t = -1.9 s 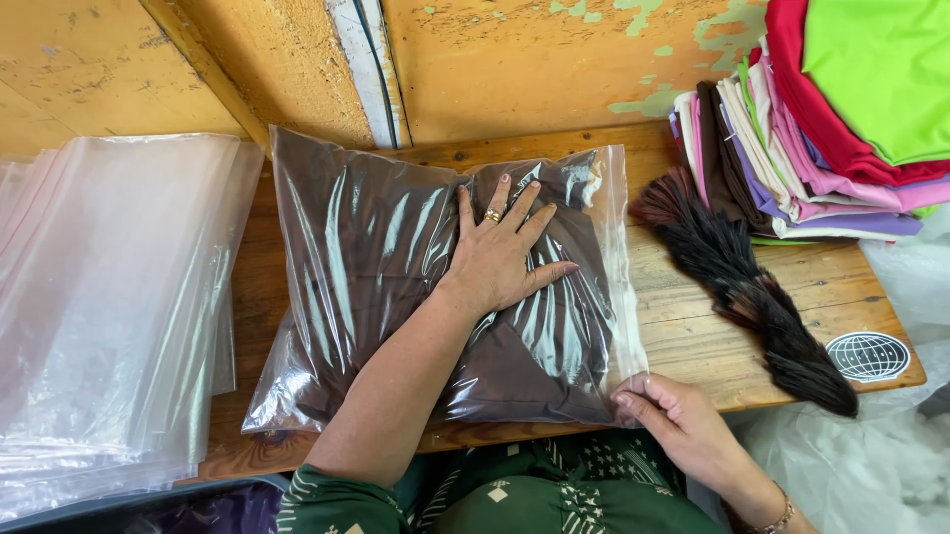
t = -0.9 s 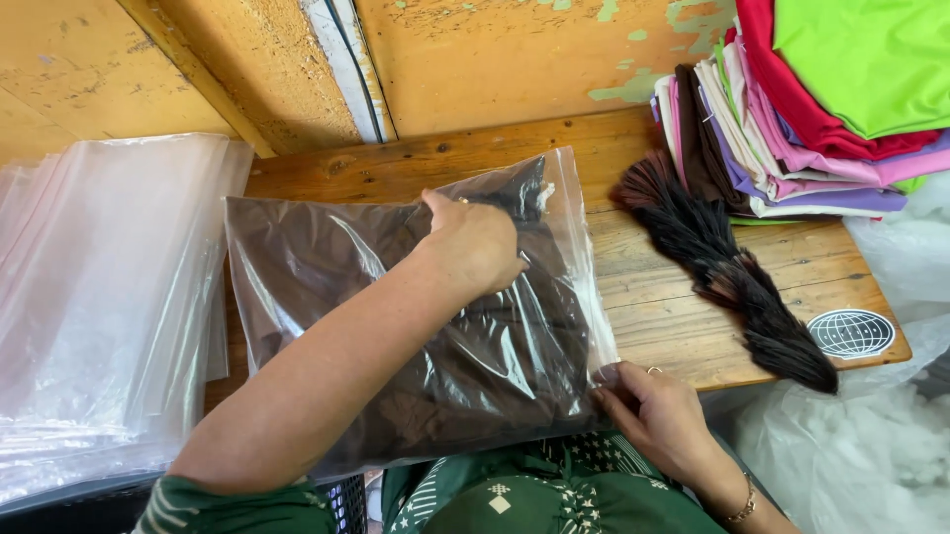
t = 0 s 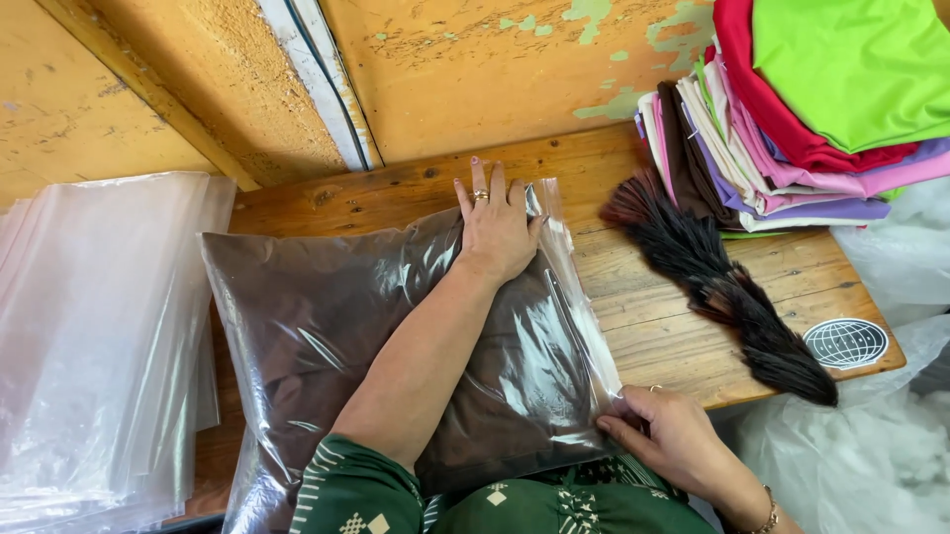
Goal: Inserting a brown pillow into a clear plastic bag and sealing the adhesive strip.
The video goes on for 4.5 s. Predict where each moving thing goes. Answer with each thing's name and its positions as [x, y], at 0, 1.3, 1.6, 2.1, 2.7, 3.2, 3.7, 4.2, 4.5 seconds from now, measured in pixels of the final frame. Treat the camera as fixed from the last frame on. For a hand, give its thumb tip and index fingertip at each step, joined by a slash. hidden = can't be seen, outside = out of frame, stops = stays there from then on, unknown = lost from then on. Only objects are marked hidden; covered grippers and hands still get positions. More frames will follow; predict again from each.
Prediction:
clear plastic bag: [408, 349] [402, 342] [402, 342] [406, 340] [478, 347] [477, 321] [485, 311] [493, 308] [501, 293]
brown pillow: [404, 349] [397, 341] [397, 342] [406, 344] [474, 351] [470, 325] [479, 313] [488, 310] [492, 302]
left hand: [542, 215]/[518, 184] [541, 192]/[507, 156] [538, 185]/[503, 151] [513, 168]/[498, 149] [459, 302]/[441, 247] [479, 351]/[450, 295] [499, 356]/[465, 298] [510, 370]/[473, 305] [511, 327]/[474, 273]
right hand: [602, 422]/[609, 427] [497, 389]/[507, 316] [495, 380]/[503, 309] [520, 376]/[551, 303] [612, 302]/[634, 265] [478, 349]/[487, 283] [490, 351]/[498, 285] [500, 360]/[504, 295] [503, 323]/[504, 260]

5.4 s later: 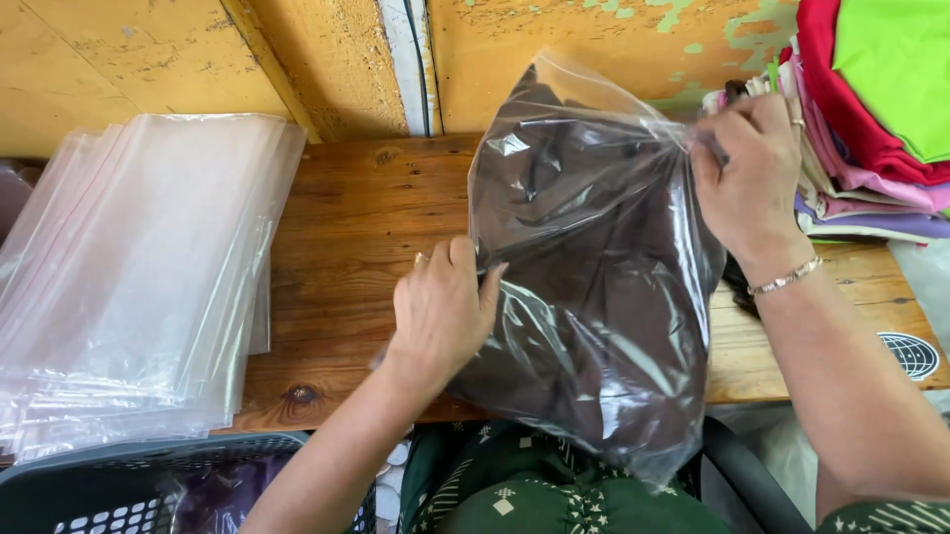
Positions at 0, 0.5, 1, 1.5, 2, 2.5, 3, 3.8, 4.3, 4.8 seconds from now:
clear plastic bag: [586, 267] [569, 277] [566, 241] [568, 246] [567, 251] [568, 246] [534, 245] [474, 264] [488, 274] [473, 274]
brown pillow: [586, 274] [569, 280] [565, 248] [567, 249] [567, 246] [568, 232] [543, 231] [490, 265] [494, 276] [478, 271]
left hand: [502, 265]/[466, 270] [547, 330]/[523, 249] [563, 303]/[550, 242] [564, 299]/[551, 244] [551, 307]/[540, 247] [512, 290]/[502, 259] [460, 322]/[494, 291] [476, 297]/[464, 197] [615, 306]/[586, 227] [647, 293]/[621, 231]
right hand: [693, 139]/[695, 135] [612, 311]/[629, 246] [570, 289]/[590, 232] [580, 283]/[602, 225] [590, 298]/[611, 237] [633, 298]/[659, 248] [585, 319]/[594, 305] [576, 356]/[591, 327] [621, 310]/[641, 293] [592, 327]/[577, 284]

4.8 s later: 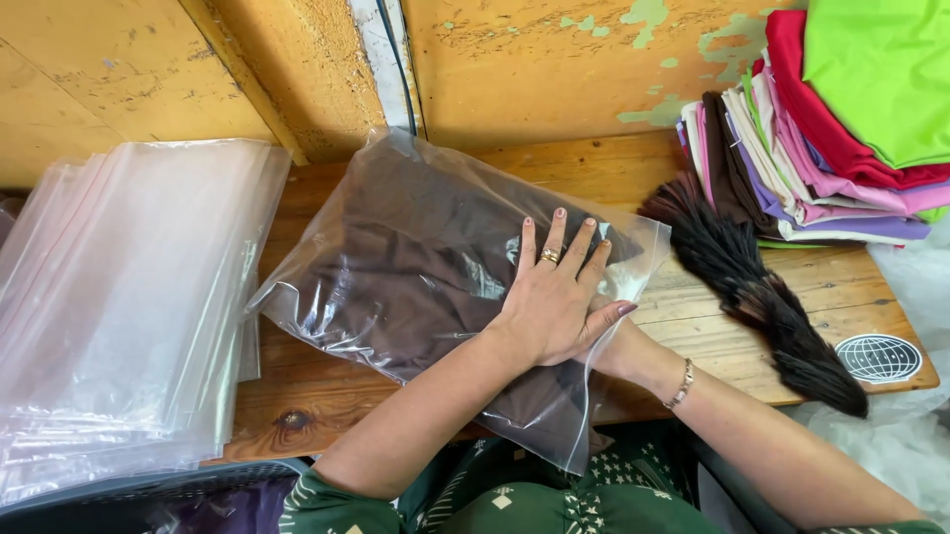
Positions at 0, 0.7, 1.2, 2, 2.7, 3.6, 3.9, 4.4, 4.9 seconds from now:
brown pillow: [468, 289] [446, 286] [449, 279] [444, 277] [443, 277] [461, 284] [462, 287] [453, 280] [443, 282]
left hand: [635, 307]/[607, 244] [622, 300]/[610, 240] [619, 292]/[599, 237] [614, 302]/[599, 255] [624, 292]/[598, 241] [635, 245]/[633, 208] [622, 187]/[614, 196] [605, 186]/[603, 183] [596, 184]/[597, 179]
right hand: [584, 340]/[567, 298] [603, 274]/[588, 274] [572, 409]/[548, 378] [625, 332]/[616, 344] [608, 210]/[615, 208] [622, 211]/[630, 205] [621, 216]/[626, 209] [609, 217]/[609, 222] [595, 215]/[602, 212]

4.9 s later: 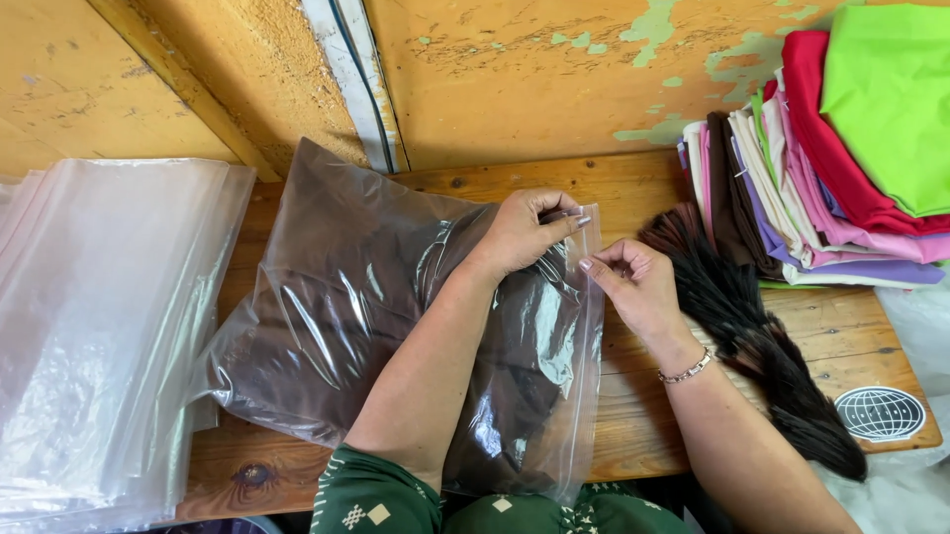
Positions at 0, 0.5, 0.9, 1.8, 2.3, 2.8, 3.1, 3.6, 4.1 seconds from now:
left hand: [584, 223]/[586, 217] [588, 232]/[590, 227] [591, 231]/[593, 225] [593, 237]/[593, 235] [589, 224]/[594, 216] [593, 231]/[594, 222] [588, 241]/[589, 239] [593, 235]/[594, 236] [583, 217]/[579, 219]
right hand: [582, 259]/[589, 254] [579, 244]/[579, 247] [577, 243]/[579, 241] [586, 245]/[588, 253] [590, 243]/[588, 260] [590, 249]/[589, 256] [588, 253]/[590, 251] [588, 251]/[589, 259] [581, 255]/[580, 276]

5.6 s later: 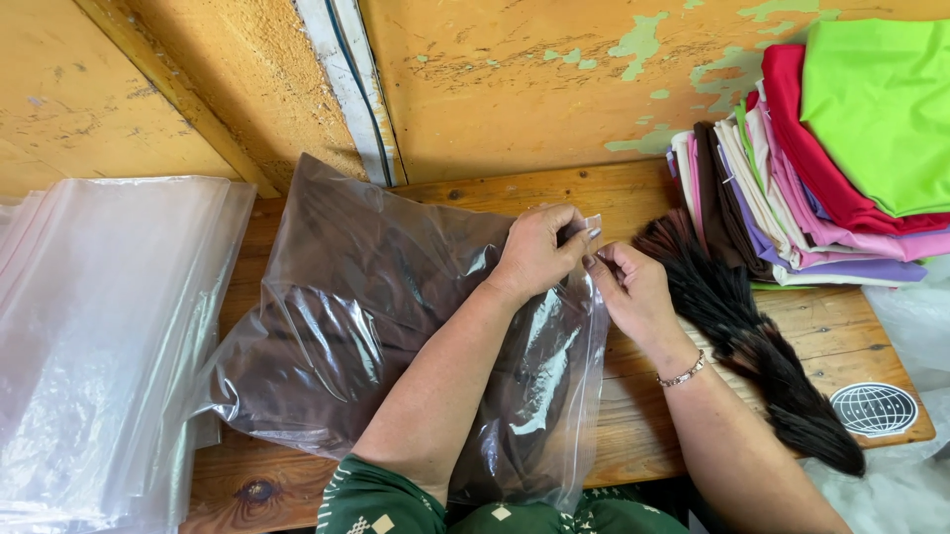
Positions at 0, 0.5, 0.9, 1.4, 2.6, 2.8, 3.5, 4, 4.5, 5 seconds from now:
left hand: [584, 234]/[580, 237] [574, 230]/[571, 235] [571, 226]/[568, 231] [569, 222]/[564, 225] [577, 229]/[570, 235] [581, 231]/[576, 235] [579, 230]/[575, 236] [571, 221]/[567, 230] [573, 224]/[567, 229] [577, 228]/[570, 233]
right hand: [583, 258]/[586, 271] [578, 278]/[581, 291] [571, 300]/[584, 315] [566, 289]/[580, 308] [576, 281]/[583, 288] [571, 271]/[579, 285] [576, 277]/[579, 291] [566, 290]/[574, 308] [574, 276]/[577, 280] [579, 277]/[580, 278]

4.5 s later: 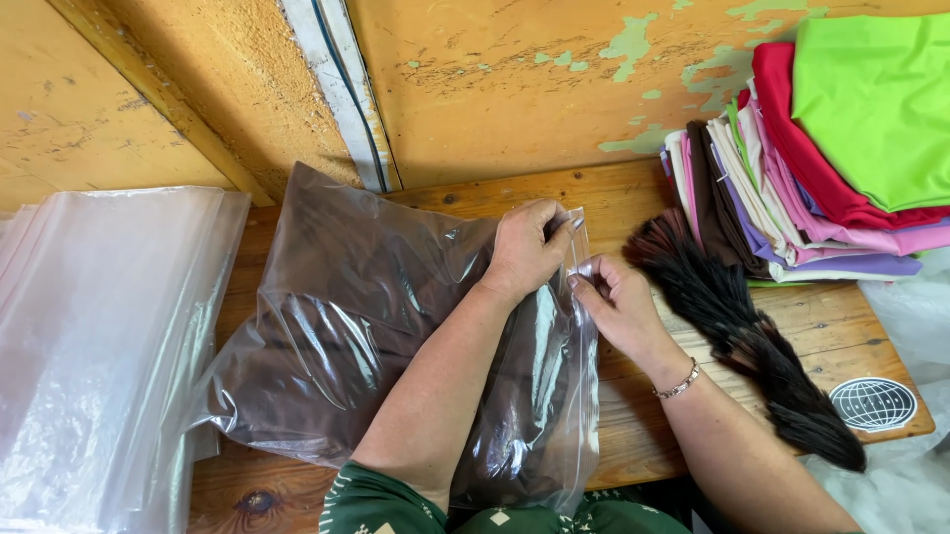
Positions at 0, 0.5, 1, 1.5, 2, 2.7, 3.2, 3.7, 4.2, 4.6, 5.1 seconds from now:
left hand: [569, 227]/[563, 232] [573, 230]/[567, 235] [576, 233]/[568, 237] [575, 233]/[567, 237] [578, 238]/[570, 241] [582, 239]/[573, 242] [563, 220]/[558, 225] [571, 238]/[563, 229] [569, 245]/[572, 229] [570, 261]/[576, 236] [573, 265]/[576, 239]
right hand: [572, 278]/[574, 282] [576, 279]/[578, 281] [576, 275]/[576, 280] [573, 276]/[574, 282] [582, 272]/[579, 282] [580, 267]/[578, 280] [569, 286]/[575, 304] [569, 301]/[574, 320] [565, 288]/[571, 298] [567, 294]/[572, 303] [573, 287]/[576, 302]

